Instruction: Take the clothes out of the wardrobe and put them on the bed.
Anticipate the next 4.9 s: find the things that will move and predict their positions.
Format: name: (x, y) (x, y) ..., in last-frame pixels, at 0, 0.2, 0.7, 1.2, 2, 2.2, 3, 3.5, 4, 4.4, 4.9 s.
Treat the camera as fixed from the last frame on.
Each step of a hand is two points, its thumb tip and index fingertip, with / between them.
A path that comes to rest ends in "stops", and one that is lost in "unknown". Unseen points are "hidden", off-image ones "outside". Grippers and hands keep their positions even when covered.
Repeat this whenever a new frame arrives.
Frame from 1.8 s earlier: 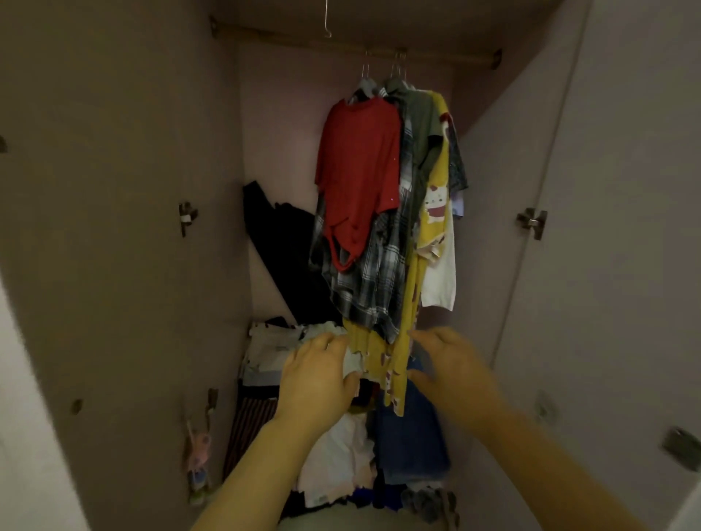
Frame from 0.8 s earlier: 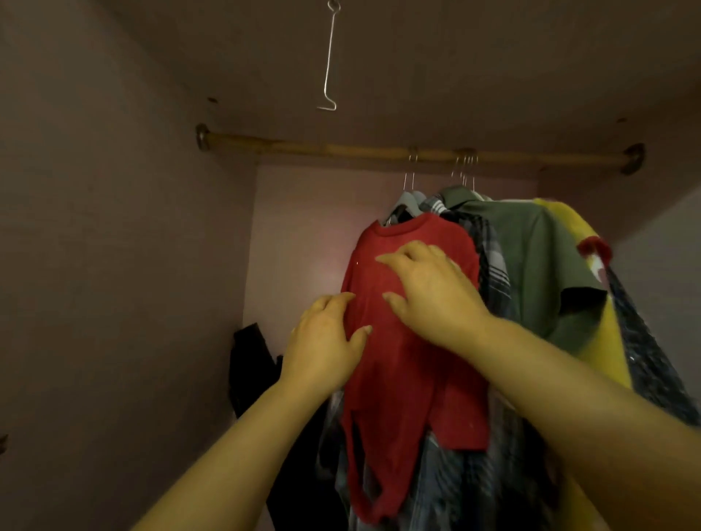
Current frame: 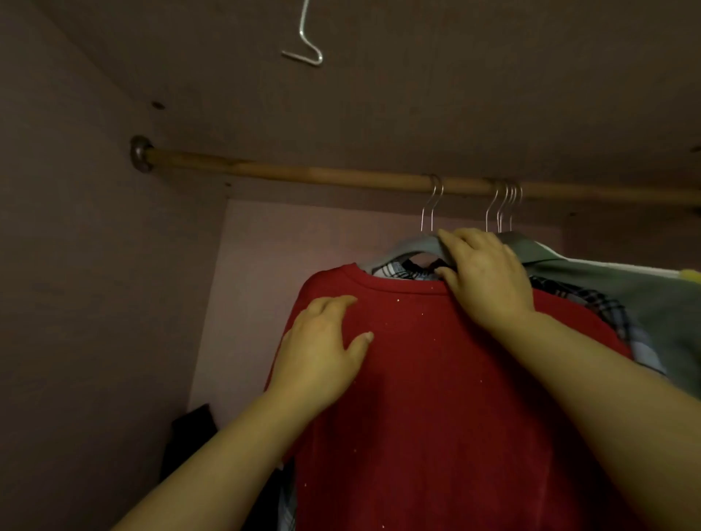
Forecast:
red top on grey hanger: (438, 411) (436, 403) (432, 478) outside hidden hidden hidden hidden hidden hidden hidden
left hand: (369, 328)/(354, 290) (374, 325)/(358, 285) (360, 282)/(332, 229) outside unknown
right hand: (438, 267)/(443, 230) (445, 258)/(447, 234) (440, 270)/(434, 235) outside unknown

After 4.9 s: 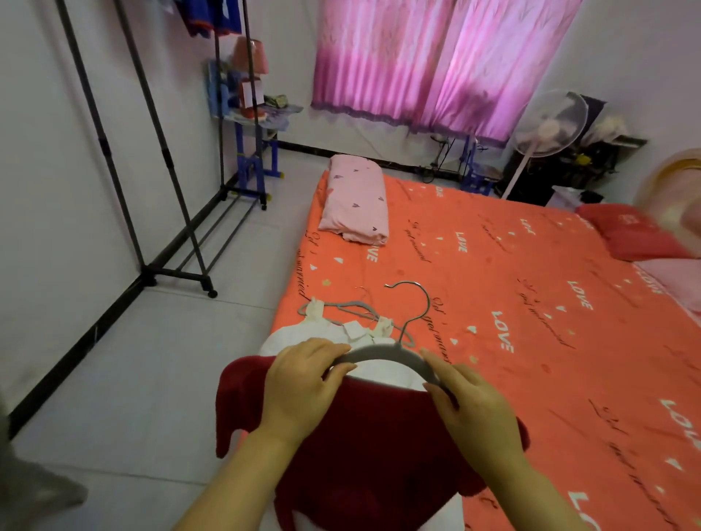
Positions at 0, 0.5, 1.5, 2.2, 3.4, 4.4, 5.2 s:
red top on grey hanger: (370, 454) (378, 368) (350, 402) stops
left hand: (351, 365)/(346, 352) (368, 299)/(366, 291) (303, 341)/(287, 320) unknown
right hand: (428, 395)/(424, 350) (413, 316)/(408, 291) (342, 342)/(333, 318) unknown

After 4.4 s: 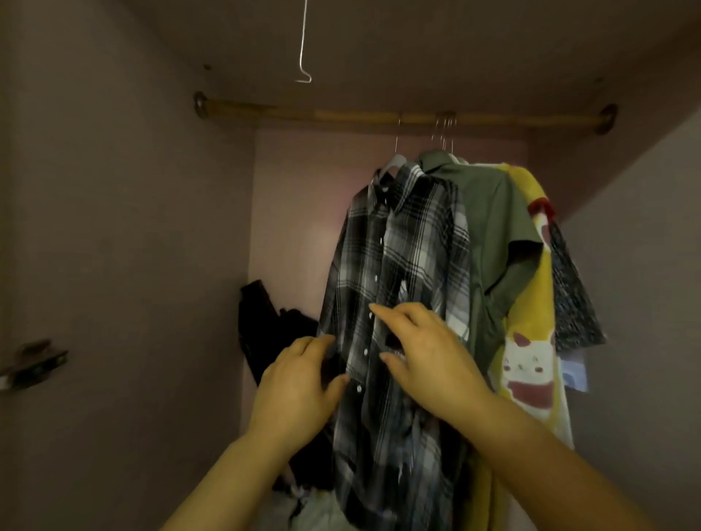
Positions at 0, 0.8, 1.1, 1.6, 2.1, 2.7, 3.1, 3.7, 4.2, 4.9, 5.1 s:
black plaid shirt on hanger: (394, 317) (427, 292) (424, 288) (373, 324) (255, 485) hidden hidden hidden hidden hidden hidden
left hand: (351, 367)/(335, 322) (352, 248)/(348, 222) (347, 241)/(343, 215) (336, 214)/(321, 186) (210, 396)/(189, 366) unknown
right hand: (377, 347)/(368, 293) (399, 178)/(407, 149) (408, 170)/(412, 157) (367, 208)/(367, 189) (251, 369)/(243, 346) unknown

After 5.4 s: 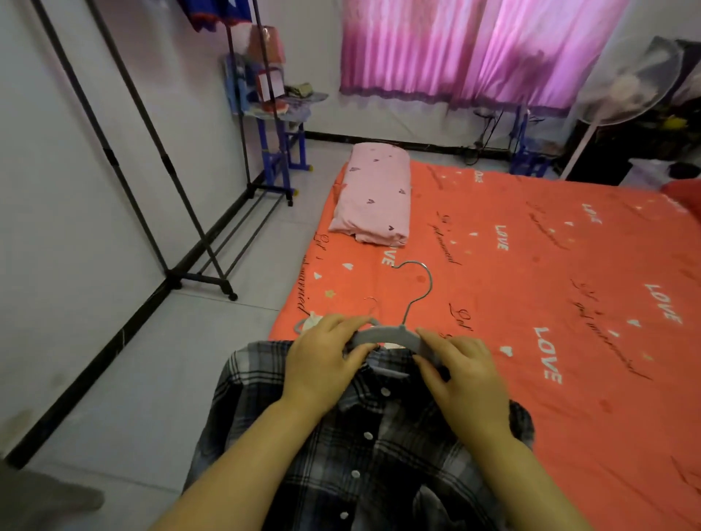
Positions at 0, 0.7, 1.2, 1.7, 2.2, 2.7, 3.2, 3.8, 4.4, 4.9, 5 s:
black plaid shirt on hanger: (367, 454) (354, 433) (315, 442) stops
left hand: (371, 341)/(368, 312) (348, 363)/(342, 347) (304, 377)/(296, 355) outside unknown
right hand: (418, 364)/(423, 332) (379, 373)/(384, 353) (340, 381)/(341, 353) outside unknown

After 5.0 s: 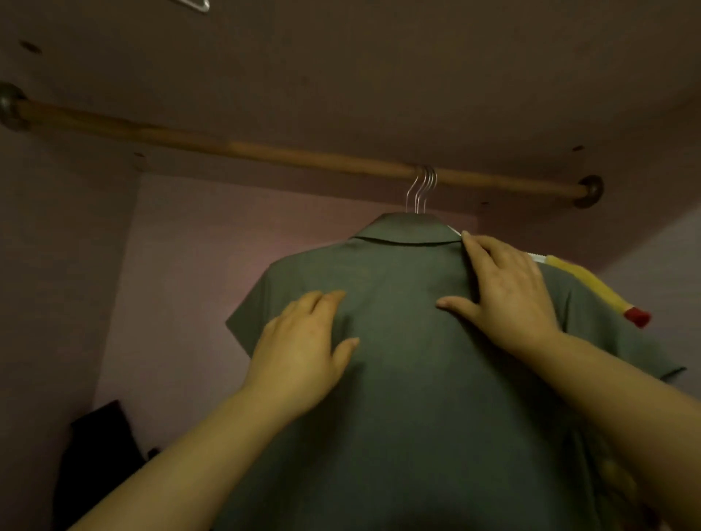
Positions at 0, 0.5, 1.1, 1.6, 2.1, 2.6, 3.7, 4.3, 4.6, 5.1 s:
green short-sleeved shirt on hanger: (422, 383) (418, 353) (395, 358) outside hidden hidden hidden hidden hidden hidden
left hand: (360, 330)/(343, 276) (373, 267)/(349, 213) (345, 226)/(336, 176) (176, 430)/(149, 341) unknown
right hand: (435, 298)/(464, 230) (431, 275)/(451, 234) (421, 241)/(442, 197) (307, 392)/(326, 315) unknown

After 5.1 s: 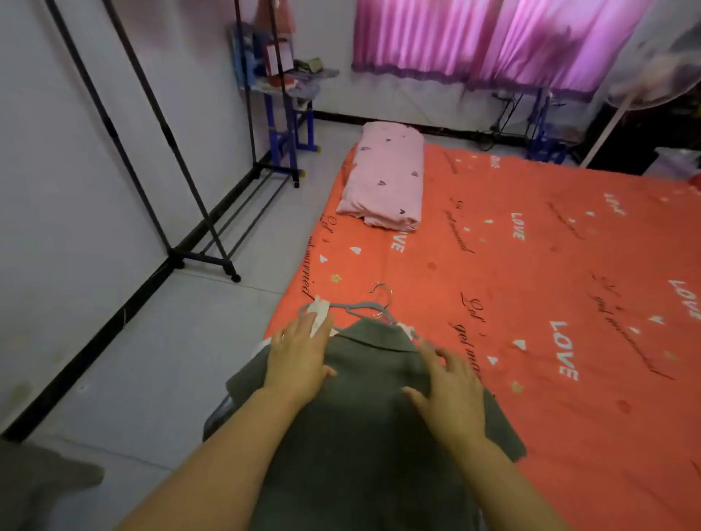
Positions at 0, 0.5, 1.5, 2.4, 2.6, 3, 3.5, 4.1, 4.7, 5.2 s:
green short-sleeved shirt on hanger: (370, 438) (348, 446) hidden hidden hidden hidden hidden hidden hidden hidden
left hand: (338, 361)/(333, 305) (310, 408)/(302, 373) unknown
right hand: (401, 380)/(419, 332) (365, 424)/(370, 385) unknown

